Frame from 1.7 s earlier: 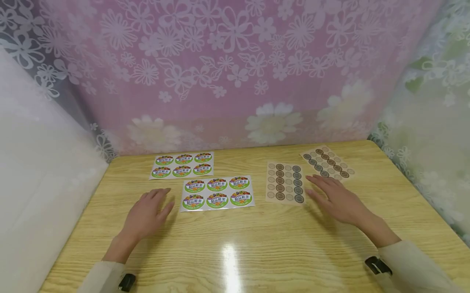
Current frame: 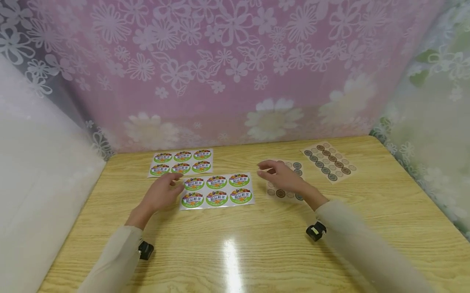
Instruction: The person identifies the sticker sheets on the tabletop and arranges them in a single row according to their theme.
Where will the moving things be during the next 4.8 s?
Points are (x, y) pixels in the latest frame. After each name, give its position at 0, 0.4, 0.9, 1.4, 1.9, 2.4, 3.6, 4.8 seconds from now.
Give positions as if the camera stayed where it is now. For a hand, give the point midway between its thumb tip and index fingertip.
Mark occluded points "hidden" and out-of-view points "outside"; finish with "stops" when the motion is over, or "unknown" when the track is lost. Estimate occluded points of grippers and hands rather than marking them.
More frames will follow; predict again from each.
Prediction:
right hand: (263, 169) (253, 171) (250, 174) (248, 177) stops

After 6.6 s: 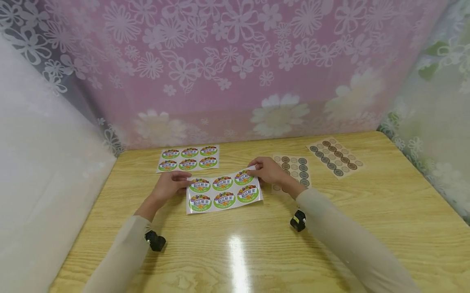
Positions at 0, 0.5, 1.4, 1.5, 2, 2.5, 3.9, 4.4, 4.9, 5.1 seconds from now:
white sheet of green oval fruit stickers: (223, 191) (213, 196) (181, 205) (178, 205) (161, 207) (152, 212) stops
left hand: (197, 179) (186, 183) (155, 189) (152, 189) (137, 191) (132, 198) (131, 195) (136, 183) (152, 168) (157, 164)
right hand: (252, 170) (246, 175) (214, 185) (211, 186) (196, 188) (187, 193) (189, 195) (209, 175) (224, 156) (227, 154)

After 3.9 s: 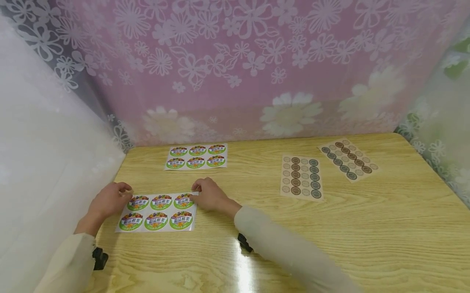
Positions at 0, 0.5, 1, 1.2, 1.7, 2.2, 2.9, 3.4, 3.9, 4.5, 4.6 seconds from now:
left hand: (139, 192) (145, 180) (160, 166) (165, 162) (169, 154) (175, 150) (179, 149) (180, 150) stops
right hand: (197, 194) (217, 174) (233, 156) (235, 154) (236, 148) (232, 147) (229, 145) (228, 149) stops

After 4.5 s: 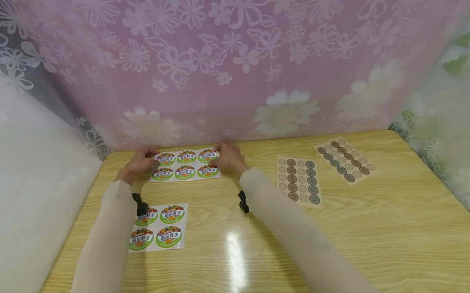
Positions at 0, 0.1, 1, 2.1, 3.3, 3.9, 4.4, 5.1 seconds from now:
white sheet of green oval fruit stickers: (186, 164) (186, 164) (191, 169) (211, 181) (231, 217) stops
left hand: (165, 157) (165, 157) (170, 158) (185, 164) (205, 198) (206, 202) (204, 201) (204, 205)
right hand: (217, 156) (217, 155) (222, 151) (246, 160) (268, 197) stops

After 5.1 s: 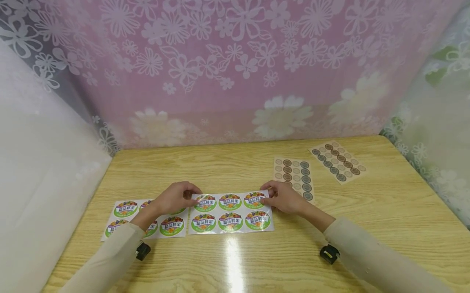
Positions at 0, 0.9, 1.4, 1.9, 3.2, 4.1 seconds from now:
left hand: (206, 198) (204, 199) (203, 199) (208, 193) (257, 168) (278, 159)
right hand: (265, 195) (265, 197) (267, 194) (282, 184) (324, 169) (314, 162)

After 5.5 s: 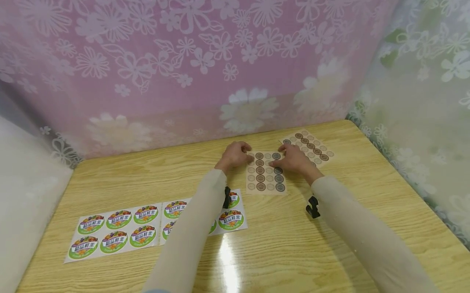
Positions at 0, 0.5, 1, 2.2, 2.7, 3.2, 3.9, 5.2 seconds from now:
tan sheet of round brown and gray stickers: (266, 173) (266, 172) (266, 172) (265, 177) (268, 175) (272, 185) (268, 204) (267, 205)
left hand: (257, 154) (256, 154) (256, 155) (256, 159) (257, 156) (256, 165) (252, 181) (251, 182)
right hand: (280, 157) (279, 157) (279, 156) (282, 156) (282, 151) (282, 161) (278, 175) (276, 177)

